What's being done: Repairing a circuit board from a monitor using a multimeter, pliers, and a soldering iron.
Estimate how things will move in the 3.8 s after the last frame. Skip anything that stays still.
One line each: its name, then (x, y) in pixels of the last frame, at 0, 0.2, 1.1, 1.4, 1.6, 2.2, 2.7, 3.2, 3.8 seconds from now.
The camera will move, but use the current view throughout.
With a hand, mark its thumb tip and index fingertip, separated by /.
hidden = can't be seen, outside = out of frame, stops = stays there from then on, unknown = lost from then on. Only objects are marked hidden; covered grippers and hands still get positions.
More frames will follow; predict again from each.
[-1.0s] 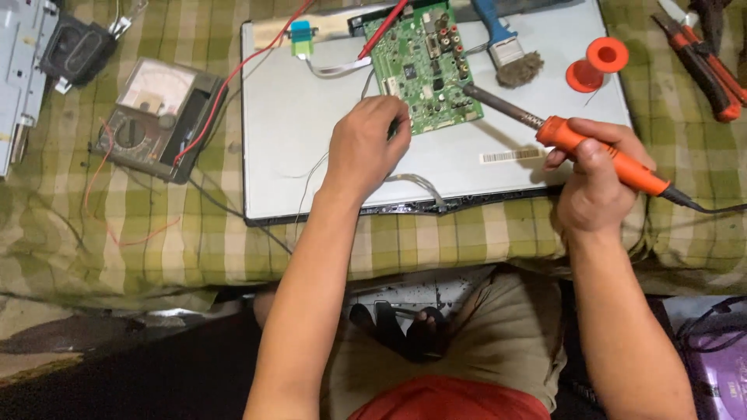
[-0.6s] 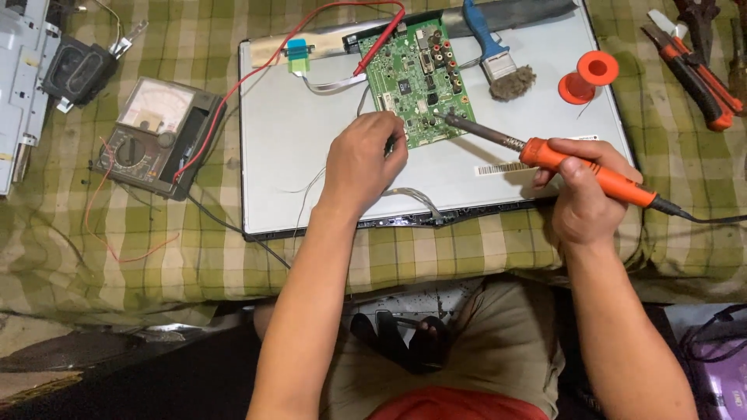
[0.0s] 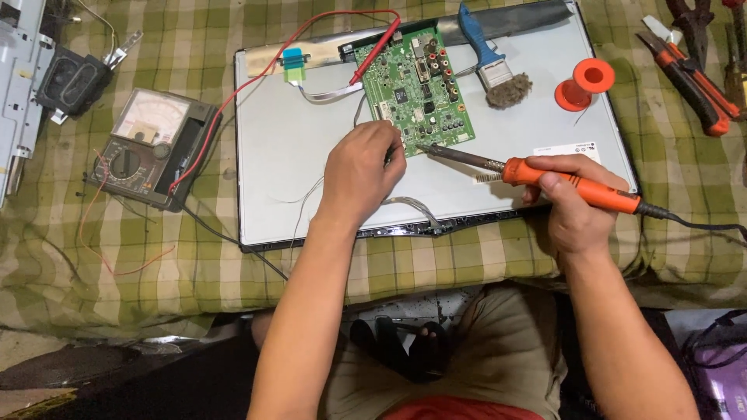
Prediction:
orange soldering iron: (531, 175) (531, 175) (528, 173) (528, 173) (550, 166) (563, 127) (544, 153) stops
right hand: (544, 176)/(536, 162) (543, 175)/(534, 163) (541, 172)/(530, 161) (539, 172)/(531, 161) (569, 172)/(555, 155) (597, 128)/(577, 116) (574, 153)/(555, 140) (559, 153)/(546, 139) (556, 155)/(544, 140)

